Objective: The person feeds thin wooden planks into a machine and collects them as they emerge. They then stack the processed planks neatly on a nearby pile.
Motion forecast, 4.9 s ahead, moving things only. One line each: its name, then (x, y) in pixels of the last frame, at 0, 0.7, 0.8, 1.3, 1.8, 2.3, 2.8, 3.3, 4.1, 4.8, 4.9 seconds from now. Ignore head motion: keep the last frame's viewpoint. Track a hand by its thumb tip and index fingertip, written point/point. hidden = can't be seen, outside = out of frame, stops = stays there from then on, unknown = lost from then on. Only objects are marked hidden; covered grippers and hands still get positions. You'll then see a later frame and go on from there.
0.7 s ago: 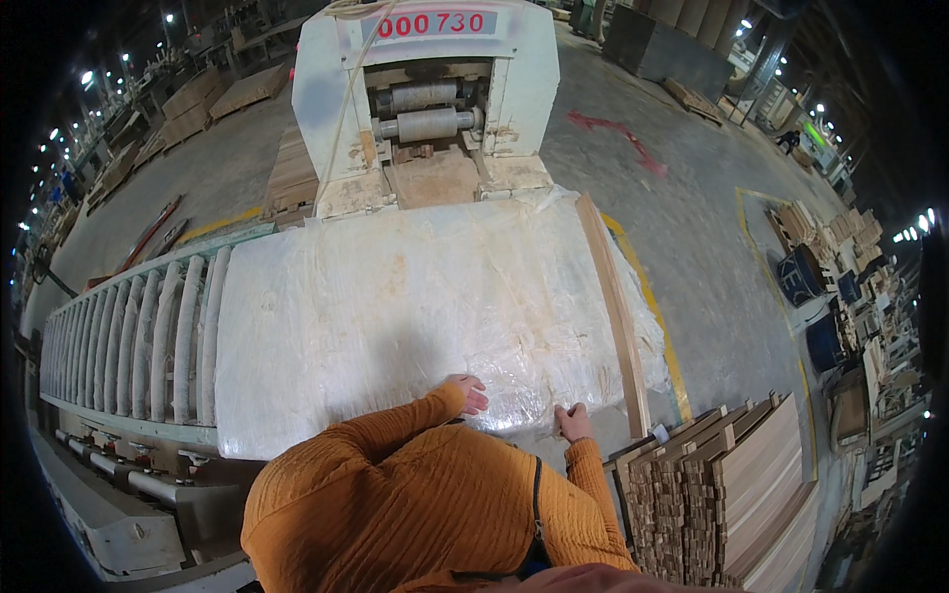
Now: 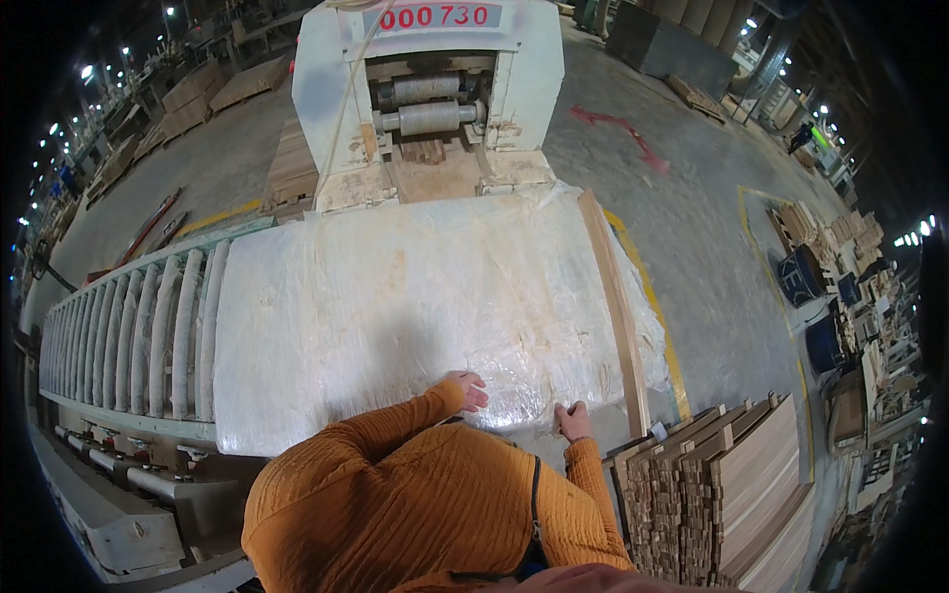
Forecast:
bundle of thin wooden planks: hidden hidden hidden hidden hidden (438, 119) (438, 119) (438, 119) (438, 119) (472, 133) (483, 141)
left hand: (481, 378)/(483, 386) (481, 378)/(483, 386) (481, 378)/(483, 386) (481, 378)/(482, 386) (481, 378)/(482, 385) (481, 378)/(482, 386) (481, 378)/(482, 385) (481, 378)/(482, 386) (440, 218)/(448, 228) (470, 185)/(447, 189) (473, 193)/(447, 194)

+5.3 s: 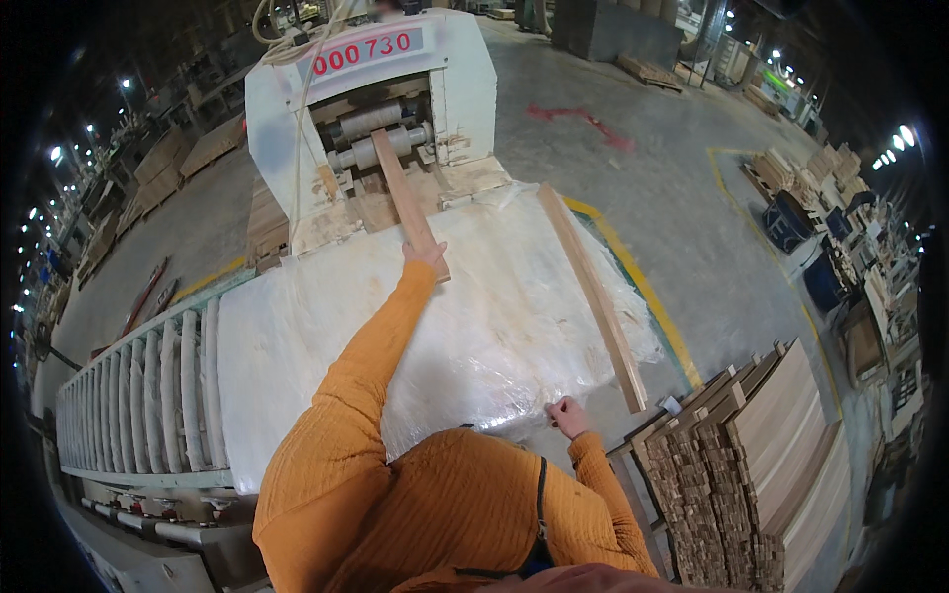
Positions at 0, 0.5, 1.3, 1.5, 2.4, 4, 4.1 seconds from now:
bundle of thin wooden planks: (408, 203) (494, 336) (510, 347) (499, 342) (570, 293) (573, 310) (573, 310)
bundle of thin wooden planks: hidden hidden (383, 148) (383, 148) (383, 148) (390, 196) (390, 198)
left hand: (445, 239)/(409, 236) (504, 380)/(487, 366) (520, 423)/(528, 415) (521, 414)/(532, 414) (481, 355)/(493, 364) (418, 223)/(397, 227) (419, 226)/(395, 229)
right hand: (544, 402)/(555, 410) (540, 393)/(521, 411) (538, 413)/(537, 417) (535, 424)/(542, 415) (601, 415)/(614, 404) (571, 424)/(576, 415) (570, 426)/(575, 416)

